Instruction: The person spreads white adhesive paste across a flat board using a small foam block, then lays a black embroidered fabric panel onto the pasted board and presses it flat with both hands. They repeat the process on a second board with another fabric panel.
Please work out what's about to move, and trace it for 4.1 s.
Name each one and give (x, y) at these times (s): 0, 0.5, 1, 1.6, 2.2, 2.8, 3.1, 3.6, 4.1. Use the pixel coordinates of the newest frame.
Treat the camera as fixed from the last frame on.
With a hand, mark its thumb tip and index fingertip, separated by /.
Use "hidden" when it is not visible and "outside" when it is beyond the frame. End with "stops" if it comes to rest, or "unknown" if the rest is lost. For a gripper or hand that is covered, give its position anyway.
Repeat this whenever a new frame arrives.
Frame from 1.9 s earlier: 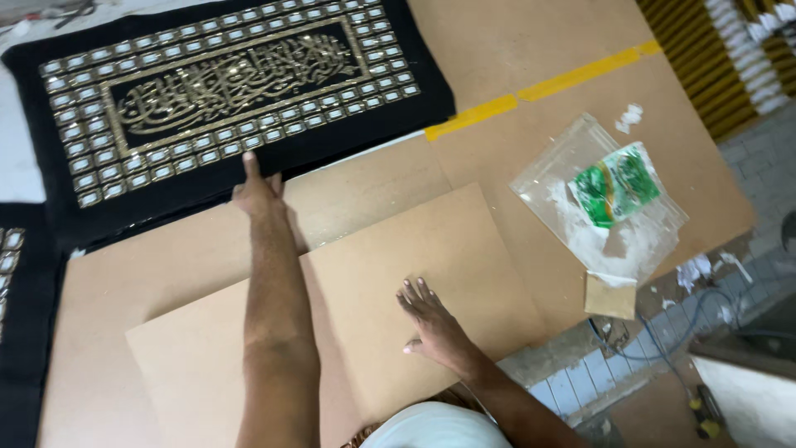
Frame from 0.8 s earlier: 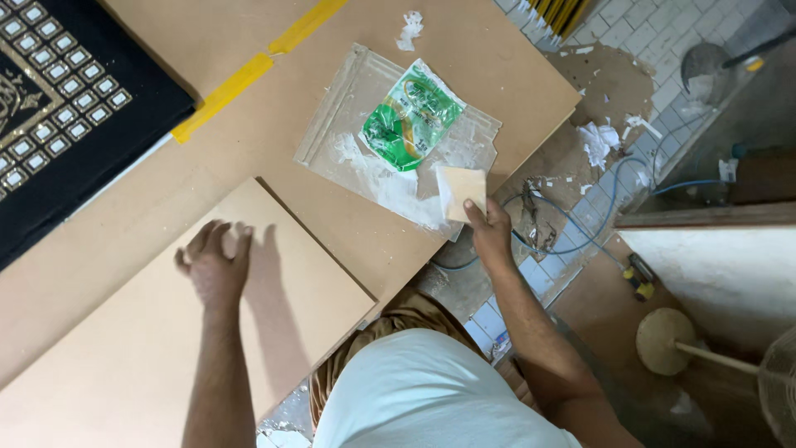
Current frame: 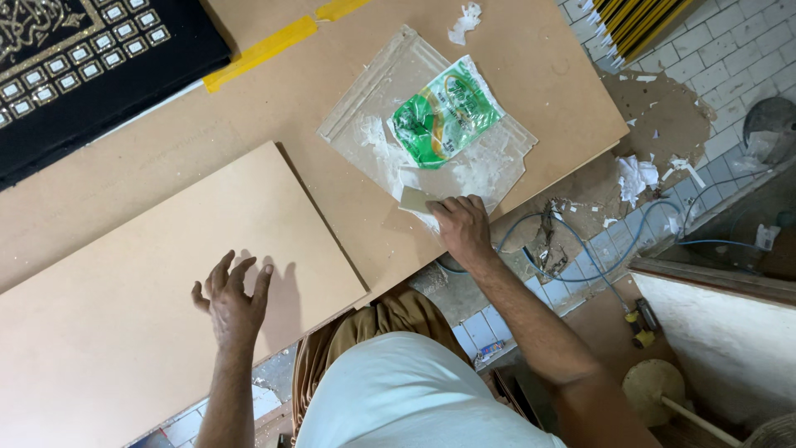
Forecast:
small tan square spreader: (420, 202) (393, 304) (167, 402) (102, 427) outside (214, 433) (313, 347) (280, 373) (185, 378)
left hand: (268, 271)/(251, 265) (61, 367)/(43, 379) outside outside outside (7, 404)/(5, 403) (6, 399)/(6, 406) outside (3, 405)/(5, 413)
right hand: (443, 209)/(433, 200) (415, 297)/(404, 284) (219, 391)/(217, 379) (169, 420)/(156, 407) outside (255, 422)/(257, 410) (338, 348)/(343, 333) (326, 359)/(310, 349) (231, 373)/(227, 362)

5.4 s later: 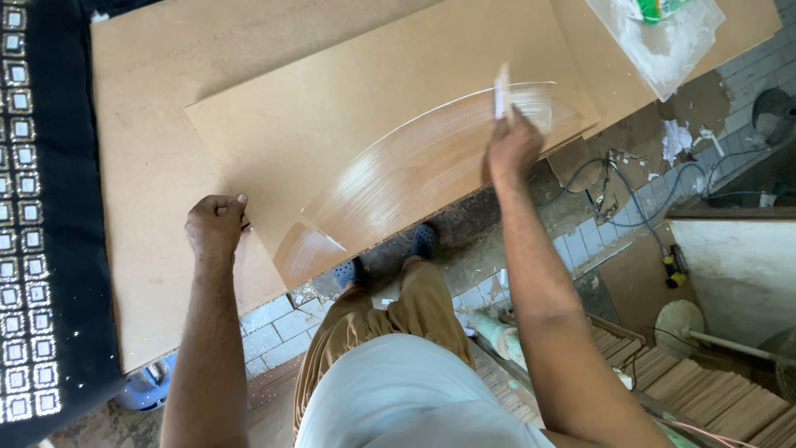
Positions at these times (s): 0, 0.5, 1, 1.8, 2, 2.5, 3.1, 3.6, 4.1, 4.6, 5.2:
small tan square spreader: (502, 95) (284, 288) (310, 268) (571, 175) (616, 145) (667, 106) (524, 163) (471, 235) (400, 258) (445, 198) (480, 131)
rectangular brown board: (398, 128) (398, 128) (398, 128) (404, 130) (414, 120) (364, 1) (385, 38) (398, 89) stops
left hand: (243, 196)/(239, 205) (242, 194)/(238, 203) (241, 193)/(238, 201) (251, 163)/(243, 159) (254, 166)/(227, 138) (416, 204)/(406, 203) (370, 182)/(364, 166) (354, 184)/(338, 147) (358, 185)/(341, 148) stops
right hand: (492, 120)/(498, 107) (304, 285)/(297, 275) (336, 280)/(328, 272) (579, 188)/(576, 181) (625, 159)/(624, 147) (674, 119)/(672, 105) (538, 177)/(530, 168) (495, 240)/(484, 226) (427, 253)/(421, 243) (467, 224)/(464, 211) (468, 158)/(466, 146)

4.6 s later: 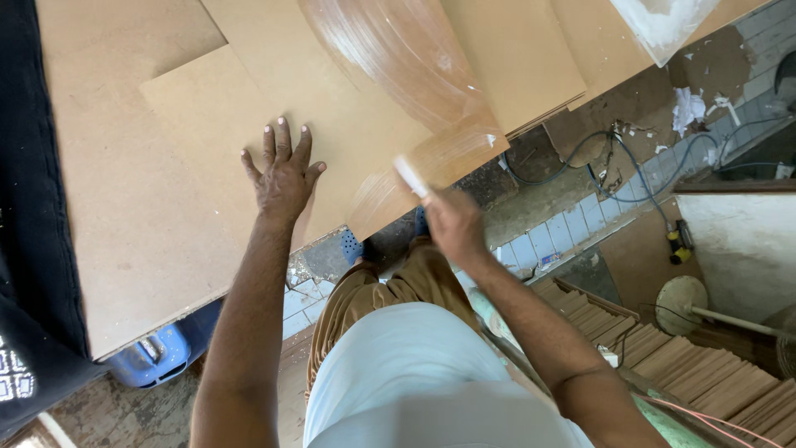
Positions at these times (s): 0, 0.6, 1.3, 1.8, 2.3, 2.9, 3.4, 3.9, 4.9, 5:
small tan square spreader: (412, 178) (446, 104) (517, 197) (653, 161) (566, 44) (607, 34) outside outside outside outside
rectangular brown board: (357, 65) (357, 65) (379, 59) (457, 131) (363, 96) (338, 114) (374, 84) stops
left hand: (325, 167)/(306, 129) (324, 168)/(308, 130) (381, 201)/(380, 172) (330, 232)/(265, 179) (286, 261)/(232, 225) (295, 254)/(211, 232) outside outside outside outside
right hand: (435, 205)/(433, 192) (434, 134)/(431, 121) (526, 215)/(518, 209) (658, 174)/(649, 170) (582, 51)/(570, 51) (620, 46)/(605, 46) outside outside outside outside

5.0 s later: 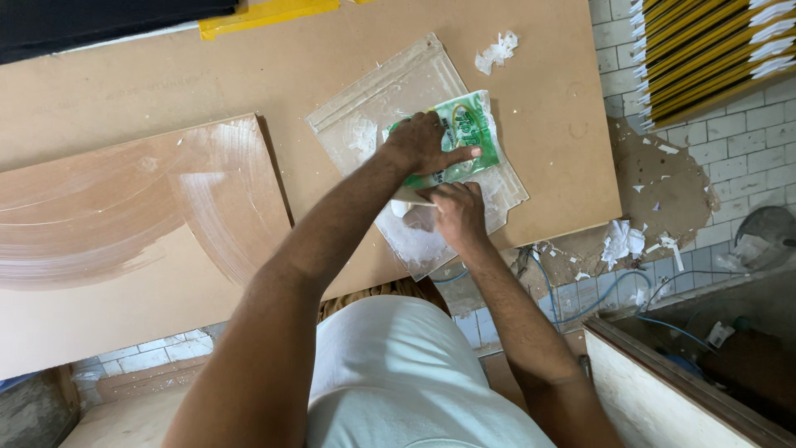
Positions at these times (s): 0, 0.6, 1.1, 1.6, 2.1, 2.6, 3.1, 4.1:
small tan square spreader: (410, 195) (393, 227) (332, 288) (219, 344) (137, 325) (196, 282) (146, 277) outside
left hand: (479, 156)/(442, 132) (172, 179)/(179, 164) outside outside outside outside outside outside
right hand: (437, 201)/(424, 191) (422, 240)/(405, 224) (328, 305)/(334, 294) (243, 350)/(227, 335) (155, 349)/(146, 336) (187, 296)/(193, 290) (145, 307)/(159, 297) (6, 286)/outside

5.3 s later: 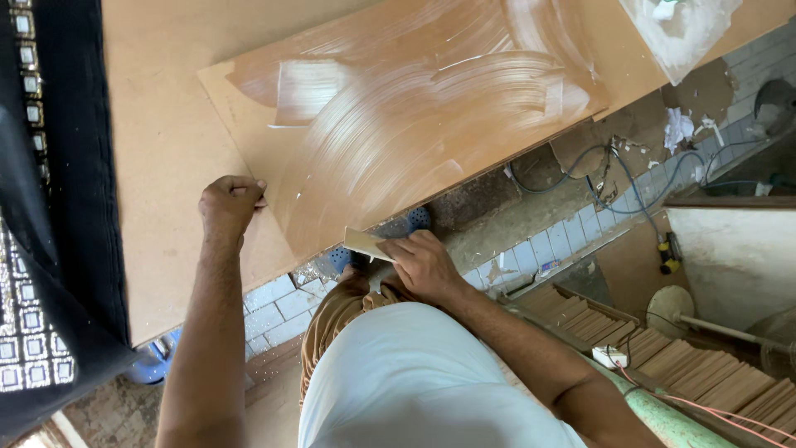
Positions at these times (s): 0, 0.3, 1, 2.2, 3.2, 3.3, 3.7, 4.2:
small tan square spreader: (369, 244) (451, 195) (605, 132) (490, 161) (418, 200) (399, 257) (537, 219) (658, 176)
rectangular brown board: (410, 93) (410, 93) (448, 108) (426, 40) (421, 69) (423, 69) (431, 68) (514, 121)
left hand: (262, 181)/(256, 185) (261, 163)/(245, 171) (251, 158)/(219, 161) (346, 127)/(345, 129) (353, 128)/(353, 129) (353, 127)/(353, 129) (404, 165)/(406, 164) (366, 219)/(301, 164)
right hand: (399, 251)/(389, 234) (466, 211)/(464, 207) (633, 146)/(624, 141) (518, 184)/(512, 164) (441, 224)/(438, 208) (433, 258)/(426, 245) (554, 232)/(542, 224) (678, 182)/(670, 175)

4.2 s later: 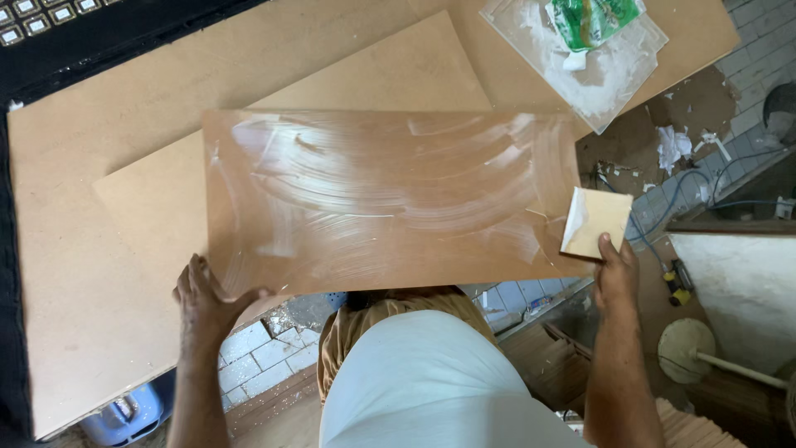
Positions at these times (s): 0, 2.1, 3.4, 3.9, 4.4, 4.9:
small tan square spreader: (597, 224) (569, 121) stops
rectangular brown board: (396, 199) (321, 176) (325, 170) stops
black embroidered fabric panel: hidden hidden outside outside outside (38, 307)
left hand: (270, 296)/(198, 252) (228, 322)/(166, 309) (3, 353)/outside outside (41, 287)/(26, 249) (62, 254)/(20, 229)
right hand: (602, 237)/(599, 228) (512, 171)/(521, 154) (393, 193)/(406, 187) (110, 359)/(103, 291) (170, 303)/(170, 275) (236, 343)/(228, 328)

